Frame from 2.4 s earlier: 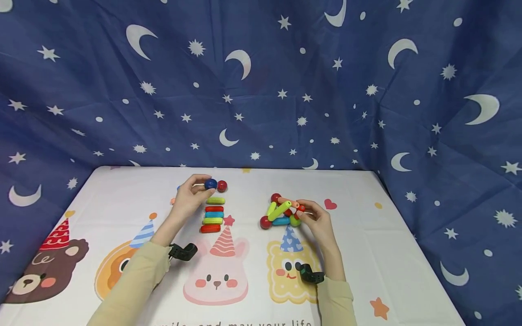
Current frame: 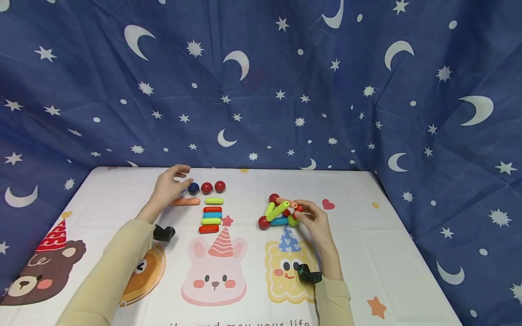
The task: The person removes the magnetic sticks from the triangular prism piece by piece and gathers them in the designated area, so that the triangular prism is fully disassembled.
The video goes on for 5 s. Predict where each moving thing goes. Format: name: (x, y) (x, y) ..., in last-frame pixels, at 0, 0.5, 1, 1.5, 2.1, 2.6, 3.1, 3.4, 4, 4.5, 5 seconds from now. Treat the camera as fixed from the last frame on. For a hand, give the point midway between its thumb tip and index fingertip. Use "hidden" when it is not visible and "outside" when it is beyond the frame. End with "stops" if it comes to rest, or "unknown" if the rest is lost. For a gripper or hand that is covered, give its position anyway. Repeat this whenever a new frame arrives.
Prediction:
long yellow-green magnetic stick: (278, 211) (278, 211) (278, 211) (278, 211) (278, 210) (275, 208) (270, 206) (266, 203) (252, 196) (211, 198) (185, 204)
left hand: (190, 174) (207, 176) (237, 188) (265, 207) (277, 211) (275, 209) (271, 208) (268, 204) (253, 198) (213, 198) (186, 205)

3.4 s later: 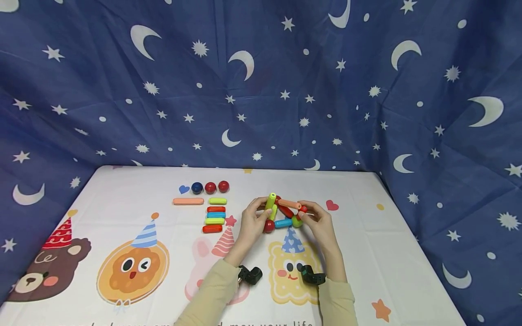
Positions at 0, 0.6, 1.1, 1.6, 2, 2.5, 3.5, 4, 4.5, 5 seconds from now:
long yellow-green magnetic stick: (270, 204) (256, 196) (215, 198) (189, 204) (187, 209) stops
left hand: (271, 204) (257, 198) (217, 198) (190, 205) (187, 210) (186, 209) (177, 209) (185, 202) (218, 193) (258, 197)

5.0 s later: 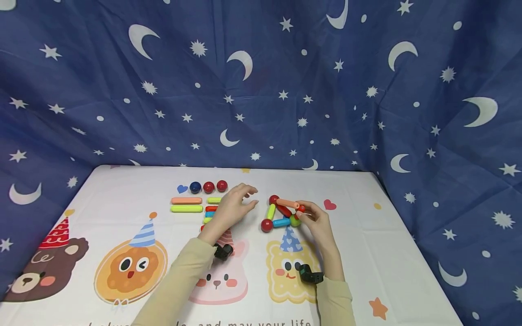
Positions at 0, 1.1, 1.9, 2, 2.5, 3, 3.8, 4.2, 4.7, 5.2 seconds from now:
long peach magnetic stick: (288, 203) (283, 198) (275, 190) (275, 190) (270, 186) (261, 186) (211, 196) (191, 207) (184, 215) (185, 214)
left hand: (257, 197) (283, 199) (276, 194) (275, 194) (271, 190) (262, 189) (210, 200) (187, 210) (180, 216) (179, 215)

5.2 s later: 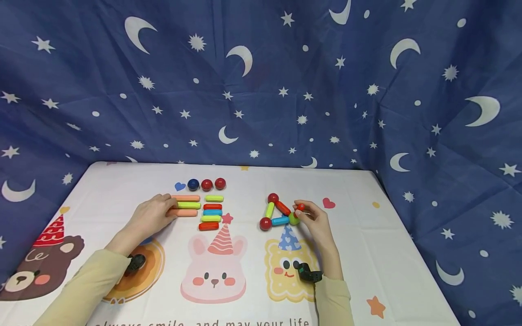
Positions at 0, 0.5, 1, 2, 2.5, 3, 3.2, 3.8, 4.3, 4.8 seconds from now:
left hand: (177, 213) (175, 212) (179, 210) (237, 196) (281, 204) (302, 209) stops
right hand: (295, 206) (295, 206) (295, 206) (292, 211) (294, 215) stops

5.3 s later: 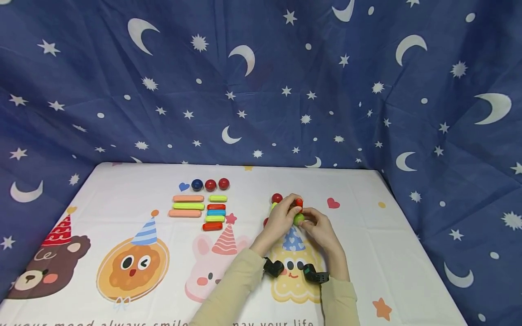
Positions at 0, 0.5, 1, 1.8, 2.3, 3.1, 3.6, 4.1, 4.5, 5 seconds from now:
short red magnetic stick: (299, 204) (292, 202) (275, 207) (235, 221) (216, 233) (212, 234) stops
left hand: (301, 203) (295, 200) (278, 205) (237, 222) (218, 233) (212, 233) (207, 231) (210, 228) (225, 218) (250, 212)

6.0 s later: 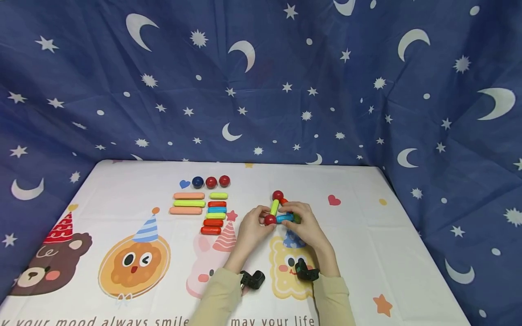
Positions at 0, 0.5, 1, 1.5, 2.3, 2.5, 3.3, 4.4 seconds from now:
red magnetic ball: (270, 220) (269, 219) (269, 220) (266, 219) (245, 210) (230, 204) (185, 183) (186, 184)
left hand: (271, 218) (271, 217) (271, 219) (268, 219) (246, 209) (231, 201) (188, 183) (187, 182)

